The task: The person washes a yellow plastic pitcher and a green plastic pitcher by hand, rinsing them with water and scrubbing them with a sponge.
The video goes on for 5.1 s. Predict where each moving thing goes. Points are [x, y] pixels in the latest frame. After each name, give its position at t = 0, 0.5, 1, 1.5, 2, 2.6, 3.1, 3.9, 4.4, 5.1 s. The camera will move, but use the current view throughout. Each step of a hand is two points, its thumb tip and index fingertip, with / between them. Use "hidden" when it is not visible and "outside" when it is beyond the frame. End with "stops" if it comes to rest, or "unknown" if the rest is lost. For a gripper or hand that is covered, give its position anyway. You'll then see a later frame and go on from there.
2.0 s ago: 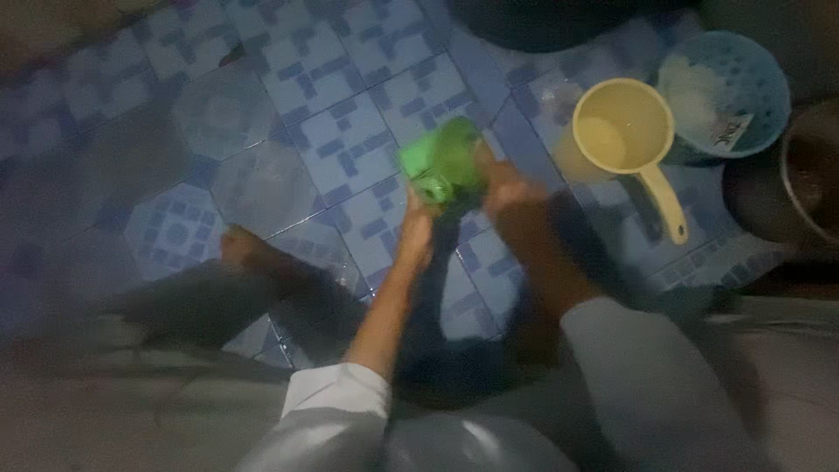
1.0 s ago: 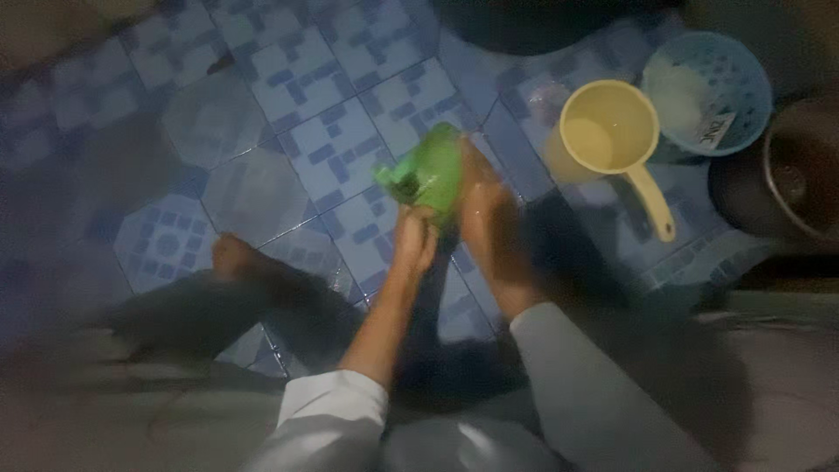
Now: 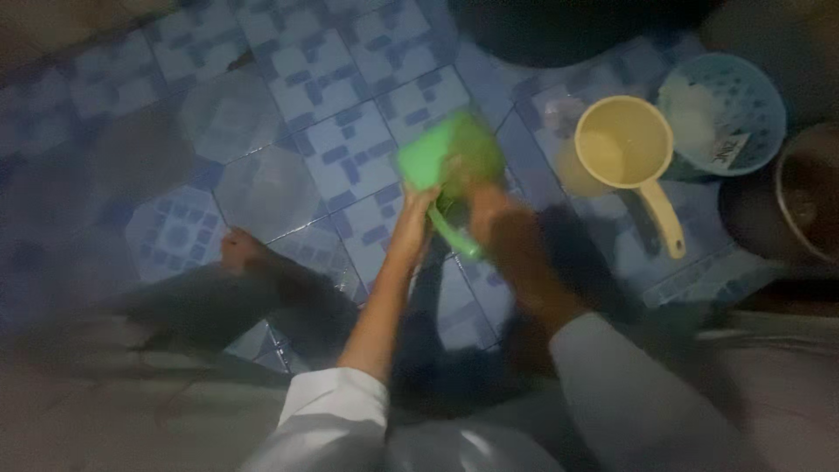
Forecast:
green plastic pitcher: [450, 159] [455, 158] [452, 161] [452, 155] [446, 155] [446, 162] [455, 149] [451, 149] [451, 150] [432, 142]
toothbrush: hidden hidden hidden hidden hidden hidden [452, 210] [463, 218] [463, 215] [486, 209]
left hand: [431, 189]/[419, 164] [437, 197]/[422, 169] [431, 196]/[424, 170] [434, 196]/[417, 170] [433, 192]/[423, 163] [434, 199]/[418, 167] [409, 174]/[424, 169] [428, 175]/[425, 159] [418, 171]/[424, 159] [413, 171]/[406, 159]
right hand: [473, 213]/[451, 179] [483, 195]/[469, 169] [476, 208]/[453, 179] [500, 191]/[488, 153] [488, 200]/[466, 161] [481, 202]/[464, 180] [459, 215]/[467, 215] [467, 226]/[475, 227] [467, 221]/[470, 224] [489, 215]/[500, 225]

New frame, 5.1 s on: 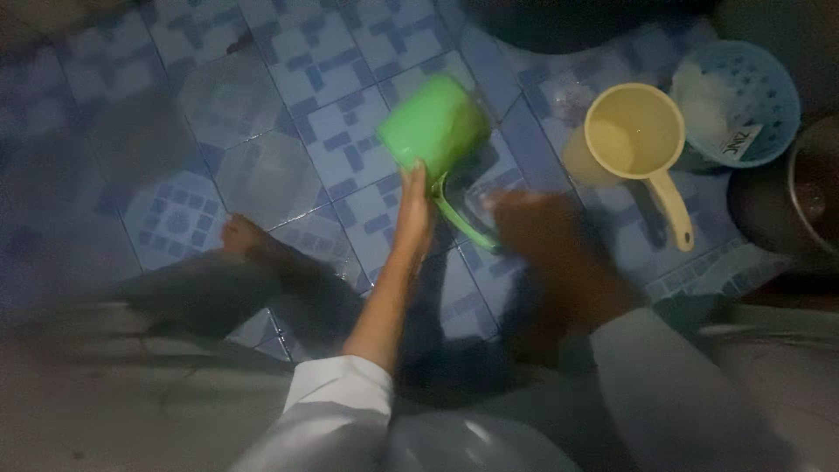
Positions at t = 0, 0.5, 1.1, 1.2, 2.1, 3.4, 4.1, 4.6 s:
green plastic pitcher: [434, 131] [435, 126] [425, 130] [431, 131] [461, 136] [472, 189] [468, 158] [466, 156]
toothbrush: [489, 201] [462, 208] [447, 200] [456, 206] [473, 197] [496, 183] [478, 187] [493, 176]
left hand: [415, 161]/[408, 149] [403, 163]/[426, 152] [389, 167]/[418, 147] [394, 164]/[425, 147] [410, 158]/[426, 149] [430, 161]/[448, 175] [414, 155]/[434, 162] [413, 157]/[435, 164]
right hand: [492, 206]/[503, 217] [471, 215]/[474, 214] [460, 212]/[453, 204] [467, 214]/[463, 205] [481, 207]/[481, 202] [516, 191]/[504, 181] [494, 193]/[498, 185] [500, 179]/[515, 176]

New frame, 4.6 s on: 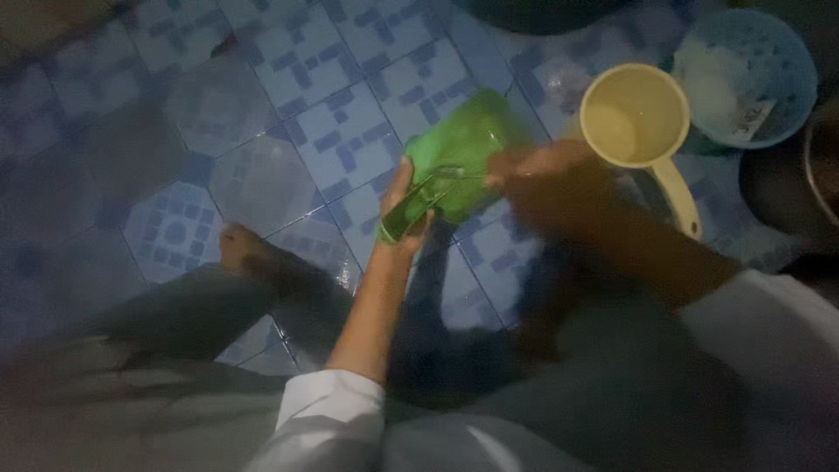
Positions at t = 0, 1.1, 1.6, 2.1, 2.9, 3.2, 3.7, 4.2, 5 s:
green plastic pitcher: [461, 156] [470, 136] [456, 115] [434, 107] [444, 105] [452, 111] [462, 140] [413, 93] [367, 85]
toothbrush: [488, 177] [481, 197] [480, 182] [469, 183] [483, 170] [486, 167] [500, 158] [468, 188] [456, 233]
left hand: [406, 159]/[430, 165] [405, 159]/[443, 167] [397, 149]/[424, 138] [383, 156]/[406, 140] [394, 156]/[426, 146] [396, 159]/[431, 147] [409, 161]/[436, 156] [377, 155]/[403, 135] [334, 162]/[358, 133]
right hand: [495, 179]/[510, 176] [480, 208]/[504, 206] [487, 200]/[501, 193] [478, 194]/[497, 189] [490, 186]/[499, 177] [493, 180]/[488, 177] [501, 176]/[515, 165] [477, 195]/[488, 195] [456, 234]/[479, 224]

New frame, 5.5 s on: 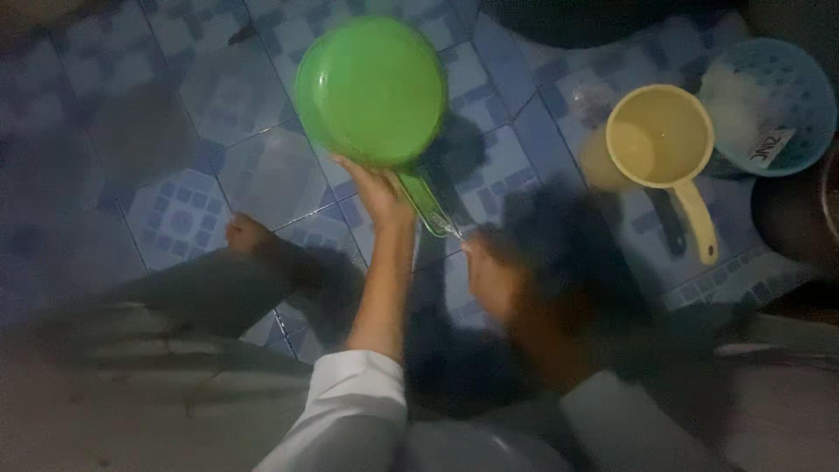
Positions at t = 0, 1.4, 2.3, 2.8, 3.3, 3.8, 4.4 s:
green plastic pitcher: [372, 96] [362, 97] [409, 105] [430, 97] [420, 92] [414, 93] [477, 123]
toothbrush: [461, 239] [456, 228] [445, 217] [469, 222] [471, 243] [461, 195] [488, 187]
left hand: [353, 161]/[348, 138] [323, 164]/[346, 137] [348, 159]/[374, 128] [364, 141]/[394, 133] [350, 149]/[367, 126] [375, 155]/[416, 133] [426, 153]/[453, 149]
right hand: [470, 257]/[487, 246] [460, 232]/[478, 231] [454, 215]/[450, 207] [486, 234]/[489, 229] [479, 268]/[483, 261] [468, 204]/[477, 206] [500, 196]/[503, 177]

